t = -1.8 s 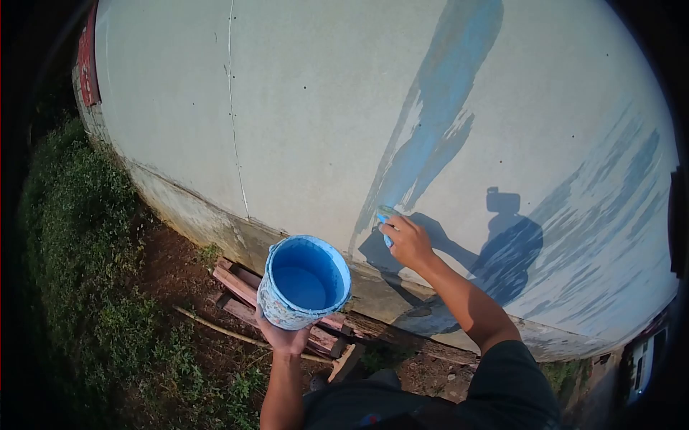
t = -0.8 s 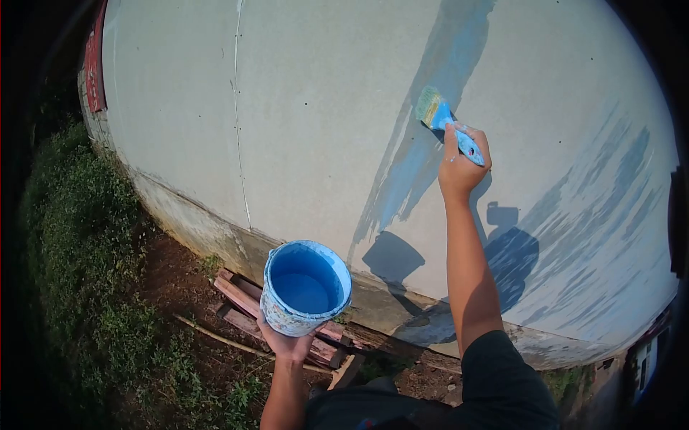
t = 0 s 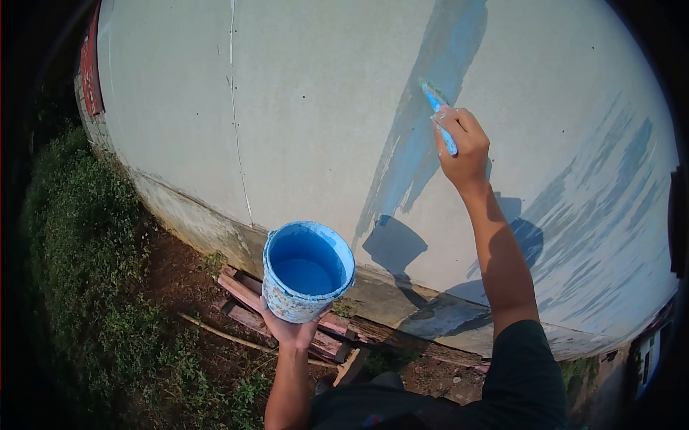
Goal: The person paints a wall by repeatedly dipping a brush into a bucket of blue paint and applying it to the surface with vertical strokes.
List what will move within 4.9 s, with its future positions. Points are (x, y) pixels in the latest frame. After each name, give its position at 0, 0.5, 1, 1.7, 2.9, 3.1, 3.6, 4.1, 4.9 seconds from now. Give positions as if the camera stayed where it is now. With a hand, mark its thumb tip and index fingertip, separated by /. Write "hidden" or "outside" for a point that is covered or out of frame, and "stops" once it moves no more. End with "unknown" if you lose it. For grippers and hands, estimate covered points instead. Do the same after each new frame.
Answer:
paint-splattered bucket: (307, 272) (306, 277) (304, 275) (304, 294) (304, 299) (309, 295) (346, 300) (350, 296) (369, 288)
blue-handled paintbrush: (439, 113) (413, 184) (384, 250) (371, 252) (411, 222) (403, 261) (370, 279) (390, 279) (425, 282)
left hand: (262, 292)/(291, 270) (263, 299)/(288, 277) (261, 294)/(289, 272) (268, 306)/(289, 288) (263, 312)/(283, 293) (272, 296)/(294, 279) (295, 300)/(325, 286) (296, 297)/(325, 281) (320, 290)/(348, 278)
right hand: (440, 122)/(444, 117) (416, 196)/(412, 186) (384, 265)/(379, 257) (368, 265)/(367, 262) (411, 228)/(414, 218) (411, 267)/(414, 254) (373, 291)/(363, 279) (382, 283)/(391, 275) (428, 288)/(429, 279)

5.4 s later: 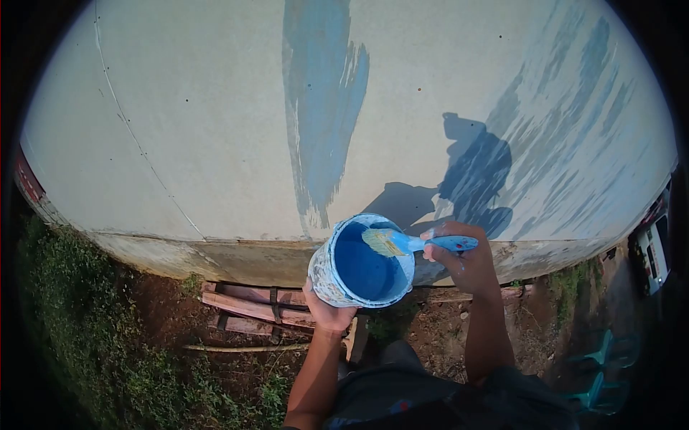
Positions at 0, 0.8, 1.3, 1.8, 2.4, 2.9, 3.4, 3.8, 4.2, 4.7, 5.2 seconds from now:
paint-splattered bucket: (361, 262) (329, 271) (326, 272) (325, 274) (292, 286) (277, 316) (285, 333) stops
blue-handled paintbrush: (417, 244) (363, 262) (369, 263) (373, 258) (326, 220) (326, 227) (319, 235) (323, 246) (319, 239) (315, 232) (319, 229)
left hand: (306, 274)/(338, 255) (287, 293)/(314, 269) (283, 293)/(310, 269) (282, 297)/(306, 274) (257, 309)/(271, 286) (250, 338)/(258, 316) (256, 352)/(264, 333) stops
right hand: (427, 249)/(427, 240) (366, 276)/(367, 267) (376, 270)/(378, 262) (374, 263)/(380, 251) (328, 225)/(329, 218) (325, 238)/(325, 231) (319, 244)/(318, 238) (323, 255)/(321, 250) (321, 249)/(318, 244) (317, 241)/(317, 236) (322, 237)/(321, 231)

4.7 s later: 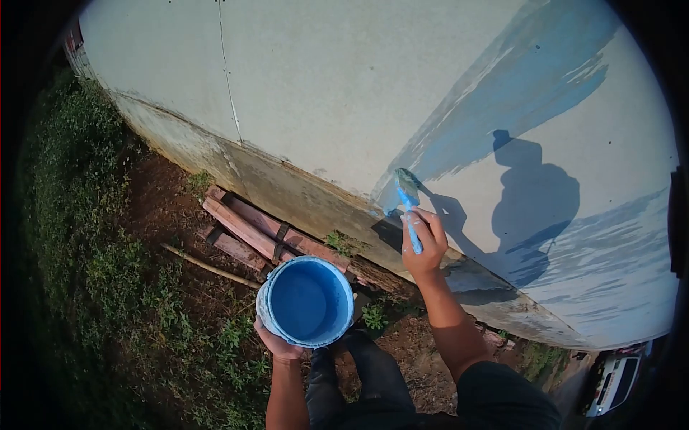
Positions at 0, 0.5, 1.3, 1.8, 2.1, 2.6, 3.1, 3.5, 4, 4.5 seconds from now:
paint-splattered bucket: (306, 302) (304, 303) (314, 300) (322, 295) (320, 294) (323, 295) (328, 291) (330, 286) (332, 290) (318, 295)
blue-handled paintbrush: (409, 209) (418, 209) (406, 230) (452, 211) (475, 164) (489, 152) (497, 138) (496, 137) (491, 129) (562, 83)
left hand: (257, 312)/(278, 292) (257, 314)/(278, 294) (266, 304)/(289, 286) (270, 303)/(296, 282) (268, 304)/(296, 281) (266, 306)/(297, 280) (265, 301)/(300, 275) (267, 294)/(303, 268) (261, 300)/(303, 272) (251, 308)/(286, 279)
right hand: (405, 219)/(411, 214) (415, 219)/(420, 213) (406, 240)/(410, 234) (444, 221)/(453, 215) (461, 174)/(472, 167) (482, 161)/(494, 153) (490, 144)/(501, 136) (490, 142)/(500, 137) (477, 155)/(480, 145) (554, 106)/(559, 87)

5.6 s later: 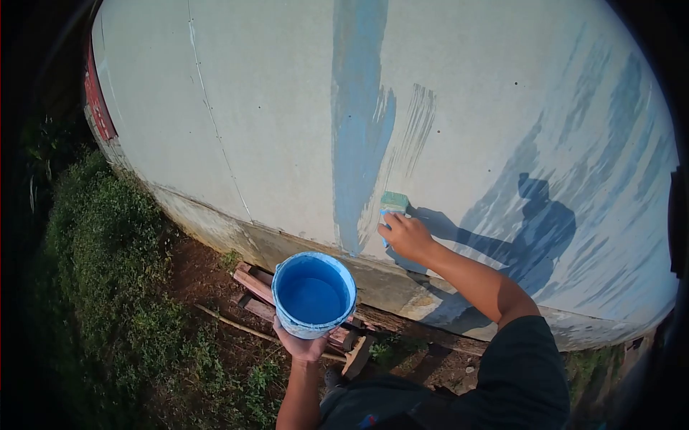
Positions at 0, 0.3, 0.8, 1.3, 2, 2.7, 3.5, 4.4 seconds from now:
paint-splattered bucket: (313, 295) (330, 299) (352, 291) (388, 295) (400, 276) (404, 173) (373, 77) (361, 96)
blue-handled paintbrush: (390, 215) (441, 150) (424, 239) (473, 282) (458, 279) (434, 125) outside outside
left hand: (274, 313)/(302, 291) (292, 314)/(319, 292) (309, 305)/(339, 282) (330, 298)/(360, 276) (342, 278)/(376, 260) (341, 178)/(392, 170) (312, 103)/(369, 81) (308, 122)/(370, 102)
right hand: (389, 231)/(385, 227) (445, 165)/(439, 154) (428, 250)/(425, 246) (480, 287)/(478, 275) (463, 295)/(455, 280) (441, 151)/(439, 130) outside outside

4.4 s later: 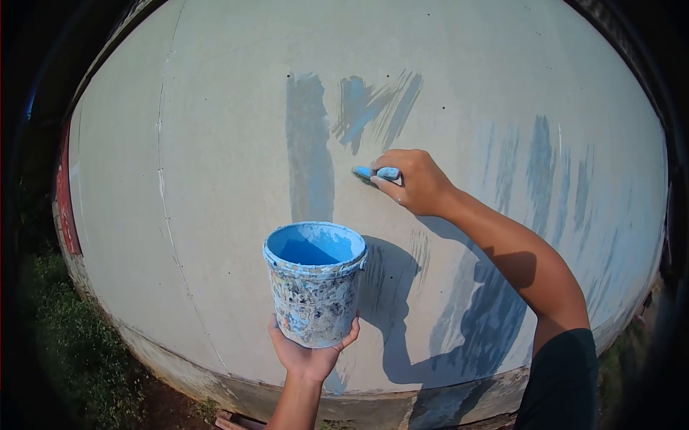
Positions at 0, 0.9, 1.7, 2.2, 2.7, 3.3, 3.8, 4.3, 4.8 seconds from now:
paint-splattered bucket: (314, 284) (321, 297) (309, 307) (305, 307) (311, 305) (315, 308) (312, 306) (309, 307) (306, 310)
blue-handled paintbrush: (375, 173) (434, 89) (367, 133) (370, 113) (363, 201) (359, 227) (363, 115) (344, 99) (359, 241)
left hand: (279, 309)/(321, 286) (283, 318)/(328, 298) (278, 334)/(318, 309) (273, 337)/(311, 309) (270, 329)/(312, 307) (274, 331)/(314, 311) (274, 330)/(315, 307) (270, 337)/(309, 310) (267, 338)/(300, 311)
right hand: (379, 183)/(376, 173) (441, 93)/(432, 85) (367, 145)/(372, 146) (375, 118)/(372, 115) (367, 207)/(363, 201) (366, 235)/(361, 228) (368, 121)/(364, 117) (351, 109)/(348, 106) (364, 241)/(363, 237)

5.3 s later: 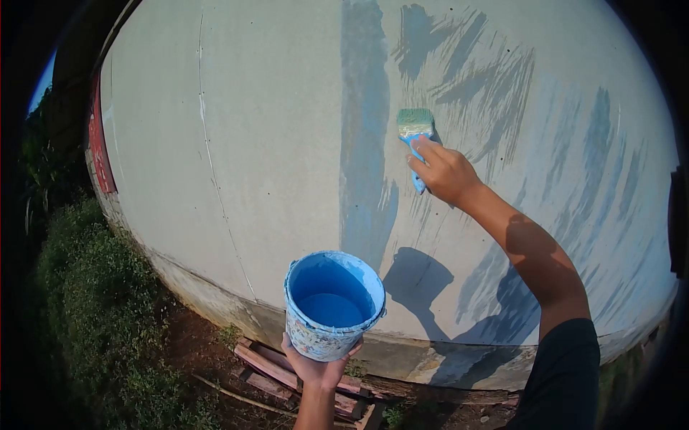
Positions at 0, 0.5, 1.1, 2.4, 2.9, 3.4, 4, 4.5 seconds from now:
paint-splattered bucket: (332, 305) (331, 322) (328, 354) (327, 347) (331, 340) (371, 307) (442, 254) (407, 291)
blue-handled paintbrush: (417, 145) (404, 250) (361, 323) (363, 323) (359, 329) (401, 303) (488, 176) (462, 231)
left hand: (284, 331)/(320, 305) (286, 338)/(307, 319) (282, 368)/(295, 345) (285, 366)/(306, 345) (293, 361)/(314, 340) (333, 321)/(362, 306) (409, 269)/(436, 255) (381, 311)/(403, 290)
right hand: (420, 162)/(411, 154) (415, 242)/(412, 240) (354, 317)/(362, 318) (369, 323)/(368, 318) (359, 336)/(360, 329) (407, 310)/(407, 300) (490, 189)/(488, 179) (462, 240)/(460, 236)

